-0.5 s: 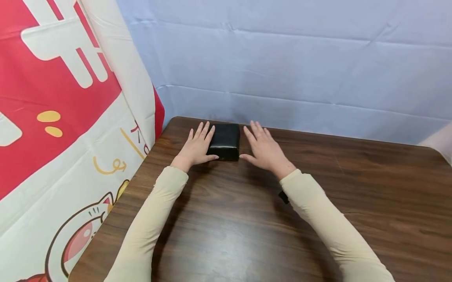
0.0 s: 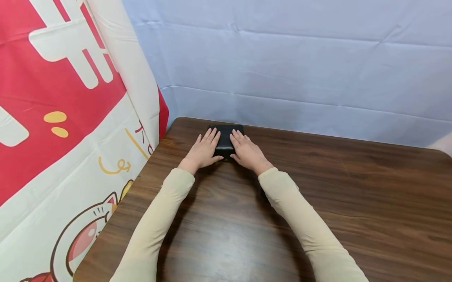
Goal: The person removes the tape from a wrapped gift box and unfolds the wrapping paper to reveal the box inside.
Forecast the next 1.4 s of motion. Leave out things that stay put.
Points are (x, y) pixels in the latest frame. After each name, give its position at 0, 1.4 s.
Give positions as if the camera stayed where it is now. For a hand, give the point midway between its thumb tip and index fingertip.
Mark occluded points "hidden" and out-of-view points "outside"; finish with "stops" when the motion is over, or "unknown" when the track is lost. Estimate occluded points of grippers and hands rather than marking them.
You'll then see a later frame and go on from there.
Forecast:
gift box wrapped in black paper: (225, 141) (251, 147)
left hand: (227, 144) (252, 150)
right hand: (235, 145) (262, 153)

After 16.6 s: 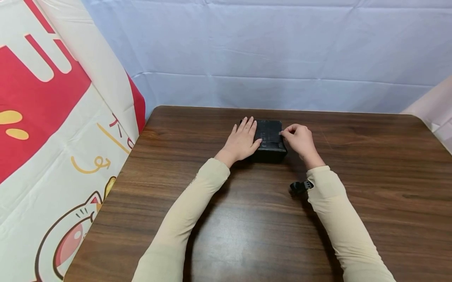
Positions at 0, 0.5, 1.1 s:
right hand: (287, 133) (293, 131) (301, 135)

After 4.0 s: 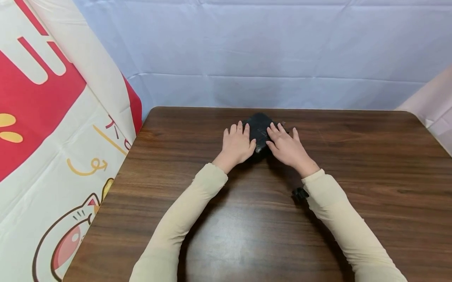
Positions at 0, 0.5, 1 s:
left hand: (258, 131) (249, 135) (255, 129)

